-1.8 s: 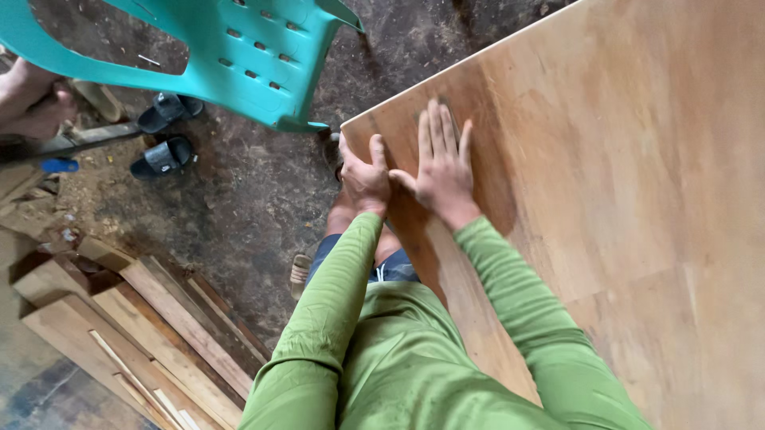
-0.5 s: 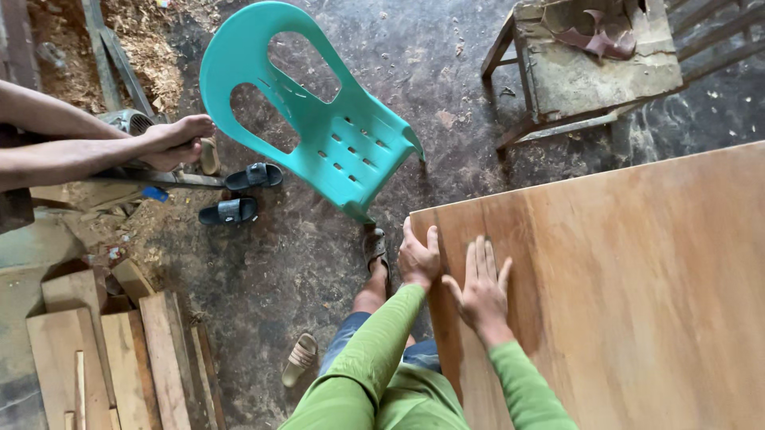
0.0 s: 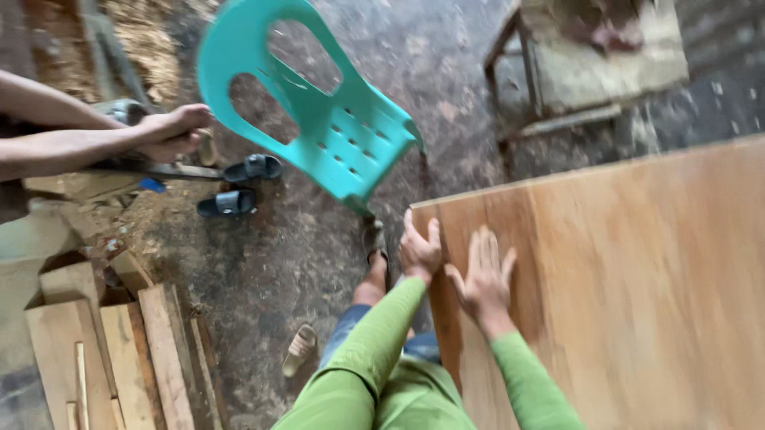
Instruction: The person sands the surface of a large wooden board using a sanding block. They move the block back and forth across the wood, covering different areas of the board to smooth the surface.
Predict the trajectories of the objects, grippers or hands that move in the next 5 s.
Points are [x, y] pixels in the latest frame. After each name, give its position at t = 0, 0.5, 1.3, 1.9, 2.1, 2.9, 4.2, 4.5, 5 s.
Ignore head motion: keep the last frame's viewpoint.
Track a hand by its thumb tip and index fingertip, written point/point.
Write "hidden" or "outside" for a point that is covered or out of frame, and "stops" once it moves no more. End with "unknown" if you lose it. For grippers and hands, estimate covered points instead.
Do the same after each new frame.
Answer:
small sanding block: [484, 244] [487, 240] [525, 254] [535, 226] [533, 211] [535, 232] [545, 269] [542, 210] [579, 204]
left hand: [434, 222]/[407, 209] [435, 221]/[407, 208] [435, 221]/[408, 209] [435, 221]/[408, 209] [433, 224]/[407, 211] [433, 222]/[407, 211] [585, 320]/[557, 270] [589, 252]/[556, 205] [626, 256]/[593, 205]
right hand: [446, 269]/[476, 234] [451, 268]/[481, 234] [483, 272]/[521, 241] [488, 249]/[530, 218] [489, 236]/[529, 204] [486, 246]/[527, 219] [681, 309]/[738, 326] stops

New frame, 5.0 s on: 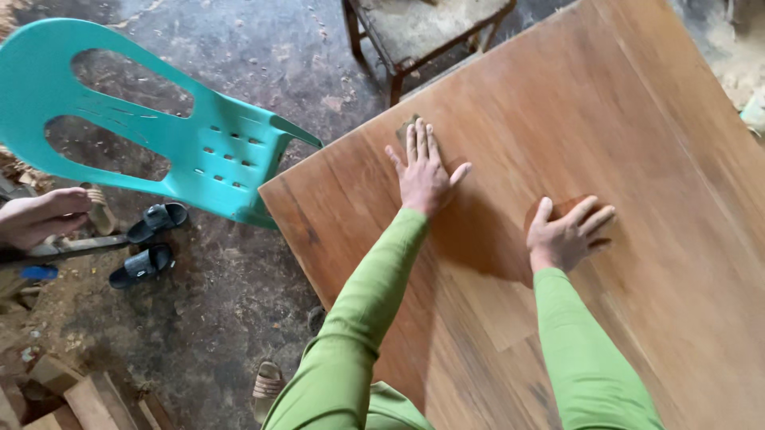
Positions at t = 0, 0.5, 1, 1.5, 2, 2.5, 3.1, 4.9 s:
small sanding block: [414, 133] [427, 161] [435, 148] [466, 130] [488, 167] [467, 155] [435, 100] [427, 187]
left hand: [472, 168]/[427, 129] [478, 195]/[436, 151] [481, 183]/[445, 141] [505, 176]/[476, 125] [509, 188]/[500, 145] [505, 192]/[475, 142] [483, 129]/[443, 90] [461, 219]/[433, 173]

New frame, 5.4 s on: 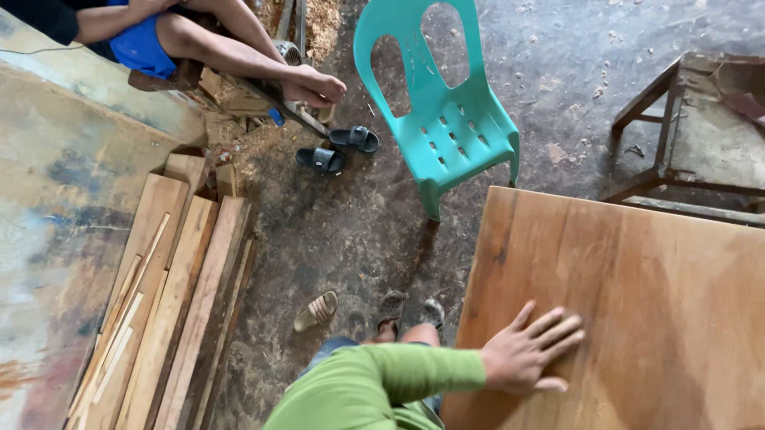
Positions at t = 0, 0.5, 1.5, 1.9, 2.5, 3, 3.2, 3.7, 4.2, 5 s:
small sanding block: [558, 331] [508, 324] [508, 214] [490, 223] [504, 212] [501, 207] [496, 195] [472, 235] [482, 210] [470, 256]
left hand: [565, 386]/[578, 327] [516, 375]/[526, 323] [540, 257]/[529, 206] [517, 262]/[504, 214] [531, 248]/[511, 197] [517, 225]/[495, 191] [504, 195]/[491, 176] [482, 242]/[473, 215] [496, 224]/[477, 192] [477, 265]/[468, 236]

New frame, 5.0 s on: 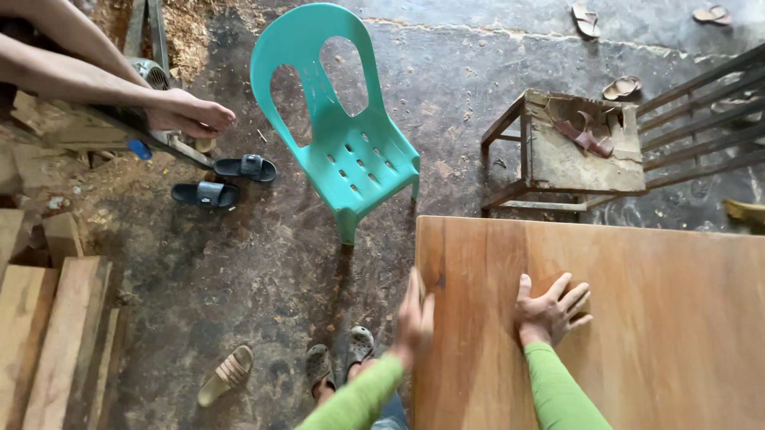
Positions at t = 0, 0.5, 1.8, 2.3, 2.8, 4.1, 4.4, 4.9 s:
small sanding block: [418, 288] [416, 296] [417, 295] [413, 395] [418, 385] [417, 265] [421, 309] [422, 266]
left hand: [427, 296]/[412, 269] [432, 309]/[412, 277] [435, 320]/[412, 284] outside/[410, 372] [451, 414]/[413, 357] [446, 288]/[410, 248] [450, 339]/[410, 289] [450, 294]/[410, 252]

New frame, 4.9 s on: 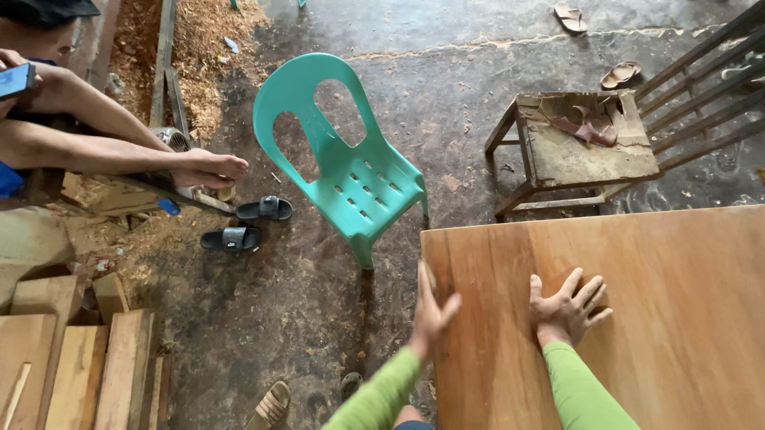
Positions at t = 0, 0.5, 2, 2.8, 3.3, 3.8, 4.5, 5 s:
small sanding block: [428, 276] [423, 263] [424, 290] [468, 229] [448, 233] [422, 236] [442, 239] [467, 234]
left hand: [458, 300]/[416, 264] [449, 282]/[415, 250] [437, 300]/[420, 272] [480, 238]/[466, 240] [461, 236]/[453, 238] [433, 242]/[433, 237] [448, 253]/[455, 230] [462, 246]/[477, 228]

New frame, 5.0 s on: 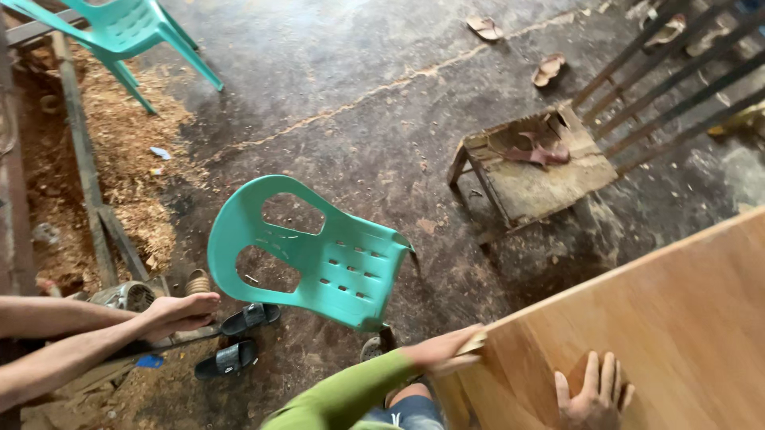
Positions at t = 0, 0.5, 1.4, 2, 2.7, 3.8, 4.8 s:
small sanding block: [472, 343] [524, 323] [497, 392] outside [518, 402] [513, 385] [500, 362]
left hand: [472, 363]/[479, 331] [523, 342]/[524, 309] [499, 416]/[487, 374] outside/[453, 394] [472, 415]/[452, 375] [463, 372]/[447, 343] [462, 371]/[447, 343]
right hand: [557, 372]/[593, 353] [559, 372]/[596, 354] [531, 399]/[548, 376] outside [483, 428]/[509, 387] [483, 413]/[504, 373] [475, 388]/[492, 355]

